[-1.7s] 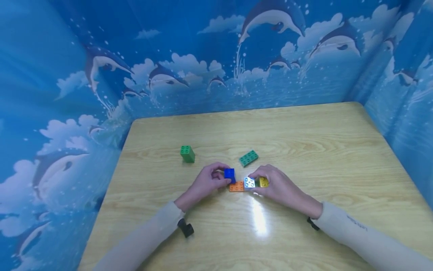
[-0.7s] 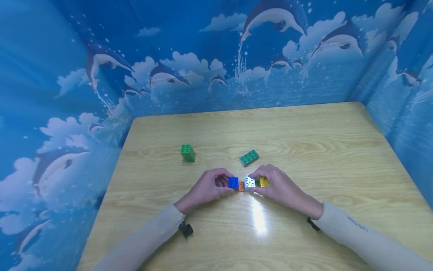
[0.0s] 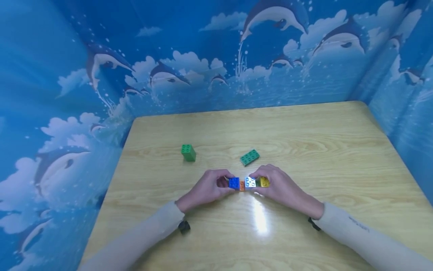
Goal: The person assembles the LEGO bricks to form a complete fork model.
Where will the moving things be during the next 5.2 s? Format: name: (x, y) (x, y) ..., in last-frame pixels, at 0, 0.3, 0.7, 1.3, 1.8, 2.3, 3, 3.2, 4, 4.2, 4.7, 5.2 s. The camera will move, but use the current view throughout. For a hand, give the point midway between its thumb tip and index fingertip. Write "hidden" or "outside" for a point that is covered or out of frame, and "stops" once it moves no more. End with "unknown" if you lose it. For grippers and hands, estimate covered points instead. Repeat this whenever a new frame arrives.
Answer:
right hand: (252, 186) (251, 186) (252, 186) (252, 186) (251, 187) (259, 164) (255, 156) (255, 157) (256, 157) (262, 157) (264, 182) (267, 185)

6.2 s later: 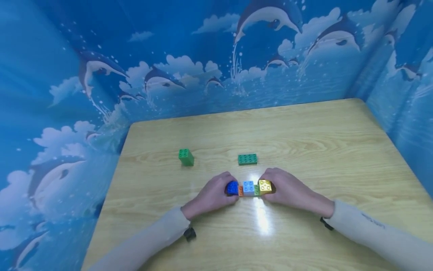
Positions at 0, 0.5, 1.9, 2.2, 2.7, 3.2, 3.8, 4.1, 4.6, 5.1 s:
dark blue square brick: (233, 188) (233, 174) (232, 154) (233, 155) (233, 155) (235, 154) (235, 153) (235, 153) (232, 154) (233, 155)
light blue and yellow brick assembly with orange and lime plates: (249, 188) (249, 174) (247, 154) stops
left hand: (238, 191) (237, 177) (240, 157) (240, 159) (240, 160) (250, 153) (250, 154) (249, 153) (237, 152) (228, 160)
right hand: (261, 192) (259, 178) (256, 157) (256, 158) (256, 159) (255, 156) (252, 155) stops

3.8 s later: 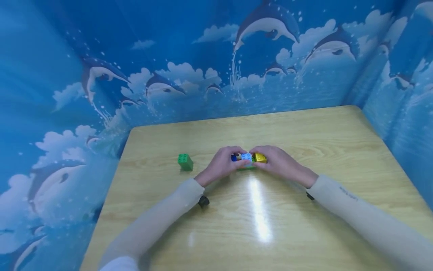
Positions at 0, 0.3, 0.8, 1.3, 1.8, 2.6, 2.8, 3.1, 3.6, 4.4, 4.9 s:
tall green brick stack: (185, 162) (185, 162) (185, 162) (185, 162) (185, 162) (185, 162) (185, 162) (185, 162) (185, 162) (189, 162) (195, 165)
left hand: (249, 159) (248, 158) (236, 157) (227, 164) (214, 175) (182, 176) (176, 168) (179, 161) (184, 161) (186, 162) (192, 165)

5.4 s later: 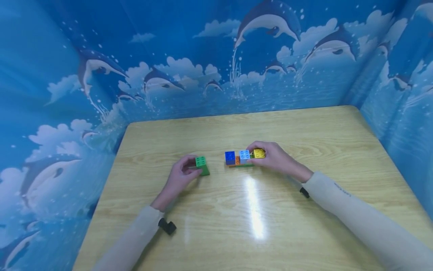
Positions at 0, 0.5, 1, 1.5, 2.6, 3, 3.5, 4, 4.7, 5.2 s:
flat dark green plate: (244, 165) (244, 165) (244, 165) (244, 165) (244, 165) (244, 165) (245, 165) (245, 161) (249, 167) (250, 173)
tall green brick stack: (202, 166) (213, 169) (225, 174) (239, 177) (248, 181) stops
left hand: (199, 166) (211, 169) (223, 173) (237, 176) (235, 177) (227, 160) (230, 160) (230, 155) (232, 158) (233, 165)
right hand: (247, 157) (247, 157) (247, 157) (247, 157) (246, 157) (254, 156) (256, 160) (259, 154) (264, 160) (266, 166)

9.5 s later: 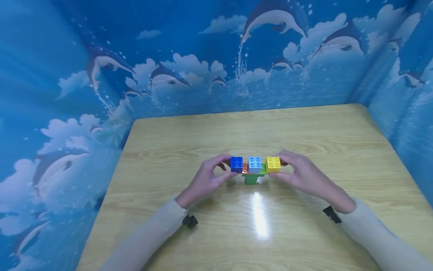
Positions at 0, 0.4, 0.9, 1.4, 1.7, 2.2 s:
light blue and yellow brick assembly with orange and lime plates: (255, 166) (253, 166) (254, 166) (254, 165) (254, 163) (250, 157)
left hand: (235, 168) (235, 169) (235, 168) (234, 167) (233, 166) (232, 159)
right hand: (269, 170) (269, 170) (269, 166) (274, 167) (272, 165) (266, 158)

